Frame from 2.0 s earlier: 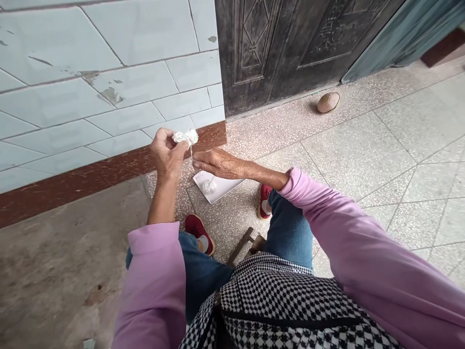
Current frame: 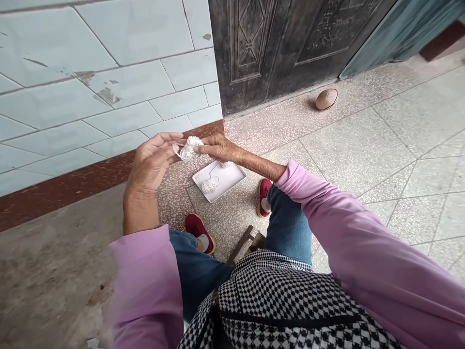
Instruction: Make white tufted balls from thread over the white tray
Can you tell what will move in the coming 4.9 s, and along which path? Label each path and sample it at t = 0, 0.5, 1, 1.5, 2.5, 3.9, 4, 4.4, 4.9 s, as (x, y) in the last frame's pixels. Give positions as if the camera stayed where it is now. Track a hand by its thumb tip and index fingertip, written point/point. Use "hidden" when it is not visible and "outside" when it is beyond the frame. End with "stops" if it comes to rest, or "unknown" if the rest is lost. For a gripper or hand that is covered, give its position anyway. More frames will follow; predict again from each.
white thread bundle: (190, 148) (193, 148) (194, 154) (193, 153) (197, 145) (208, 154) (198, 146) (195, 154) (187, 142)
left hand: (183, 144)/(179, 140) (183, 154)/(178, 152) (198, 149)/(186, 145) (198, 147)/(189, 149) (201, 136)/(191, 141) (211, 159)/(206, 152) (202, 151)/(195, 145) (202, 158)/(196, 151) (194, 140)/(184, 140)
right hand: (188, 149)/(203, 156) (188, 145)/(204, 153) (190, 153)/(207, 157) (182, 153)/(204, 157) (187, 140)/(208, 147) (190, 140)/(212, 140) (188, 139)/(211, 143) (195, 147)/(211, 151) (198, 156)/(211, 159)

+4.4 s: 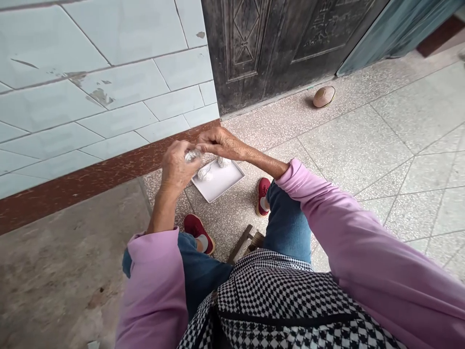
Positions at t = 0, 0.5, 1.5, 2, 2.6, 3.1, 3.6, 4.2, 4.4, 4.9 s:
white thread bundle: (192, 154) (184, 142) (194, 143) (190, 145) (202, 148) (190, 146) (177, 141) (200, 154) (201, 151) (198, 149)
left hand: (199, 158)/(193, 151) (191, 140)/(180, 140) (194, 140)/(187, 137) (197, 147)/(181, 142) (202, 150)/(195, 141) (192, 145)/(183, 138) (185, 144)/(171, 135) (199, 154)/(195, 145) (204, 155)/(199, 143) (202, 156)/(192, 144)
right hand: (191, 147)/(208, 151) (195, 157)/(208, 159) (203, 145)/(208, 152) (193, 153)/(206, 156) (179, 130)/(212, 136) (185, 128)/(208, 133) (179, 158)/(197, 165) (179, 139)/(202, 142) (184, 136)/(204, 139) (178, 134)/(203, 141)

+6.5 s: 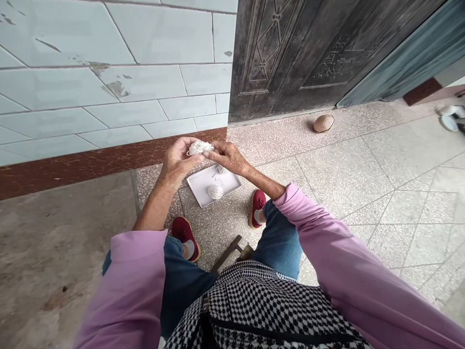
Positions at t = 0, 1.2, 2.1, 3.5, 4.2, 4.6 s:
white thread bundle: (200, 149) (198, 142) (211, 153) (189, 144) (199, 151) (185, 143)
left hand: (206, 157)/(197, 144) (200, 139)/(197, 140) (215, 153)/(209, 154) (191, 142)/(179, 142) (202, 153)/(193, 144) (193, 146)/(176, 140)
right hand: (191, 152)/(216, 156) (201, 146)/(203, 152) (214, 137)/(224, 146) (197, 163)/(201, 169) (203, 149)/(210, 156) (195, 166)/(199, 173)

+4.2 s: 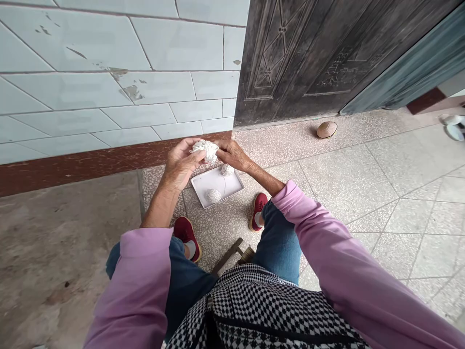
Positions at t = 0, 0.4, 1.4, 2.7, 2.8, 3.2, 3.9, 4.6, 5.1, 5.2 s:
white thread bundle: (206, 151) (193, 144) (204, 149) (210, 151) (208, 147) (202, 146) (219, 159) (209, 155) (210, 150) (196, 141)
left hand: (209, 154)/(201, 145) (200, 146)/(184, 140) (207, 150)/(197, 142) (217, 154)/(211, 146) (214, 153)/(208, 145) (204, 147)/(197, 141) (215, 162)/(214, 153) (211, 158)/(204, 151) (207, 154)/(202, 144) (197, 146)/(189, 138)
right hand: (209, 150)/(216, 157) (201, 166)/(205, 173) (207, 145)/(214, 154) (210, 128)/(228, 143) (209, 129)/(227, 143) (200, 147)/(213, 158) (204, 144)/(221, 151) (206, 147)/(217, 154) (205, 144)/(222, 154) (203, 153)/(217, 161)

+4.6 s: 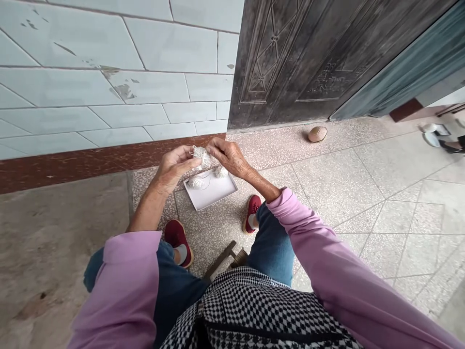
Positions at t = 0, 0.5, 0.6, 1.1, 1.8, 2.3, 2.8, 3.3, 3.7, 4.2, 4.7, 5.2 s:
white thread bundle: (201, 157) (202, 152) (189, 143) (205, 163) (209, 162) (205, 157) (193, 150) (211, 168) (180, 141) (204, 158) (190, 149) (205, 160)
left hand: (204, 159)/(196, 153) (199, 156)/(195, 146) (189, 147)/(181, 139) (206, 166)/(200, 156) (214, 165)/(205, 156) (206, 161)/(200, 147) (202, 157)/(191, 145) (212, 174)/(213, 151) (186, 143)/(170, 138) (209, 163)/(200, 152) (198, 153)/(179, 145) (208, 165)/(198, 155)
right hand: (199, 149)/(210, 156) (197, 146)/(214, 155) (195, 155)/(210, 163) (190, 158)/(214, 161) (200, 144)/(214, 149) (197, 143)/(211, 153) (189, 159)/(212, 165) (189, 148)/(214, 153) (183, 166)/(206, 173) (197, 140)/(217, 151) (191, 167)/(205, 172) (201, 144)/(216, 154)

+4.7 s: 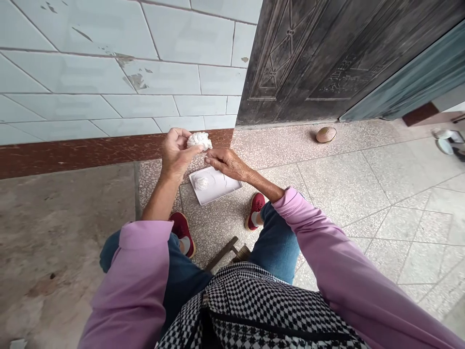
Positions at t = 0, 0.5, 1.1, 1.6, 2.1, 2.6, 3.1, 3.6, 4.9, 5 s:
white thread bundle: (200, 142) (214, 154) (200, 141) (219, 153) (200, 142) (211, 155) (215, 151) (198, 140) (204, 147) (201, 145)
left hand: (207, 146)/(189, 138) (217, 158)/(207, 148) (204, 144)/(194, 134) (218, 159)/(216, 144) (205, 148)/(195, 135) (213, 162)/(214, 150) (213, 157)/(212, 143) (202, 144)/(194, 131) (211, 150)/(202, 140) (208, 147)/(198, 139)
right hand: (199, 160)/(213, 166) (211, 138)/(225, 149) (200, 157)/(211, 163) (209, 129)/(226, 145) (202, 156)/(214, 164) (204, 148)/(221, 153) (203, 133)/(220, 143) (199, 153)/(212, 160) (204, 133)/(218, 147) (201, 137)/(216, 150)

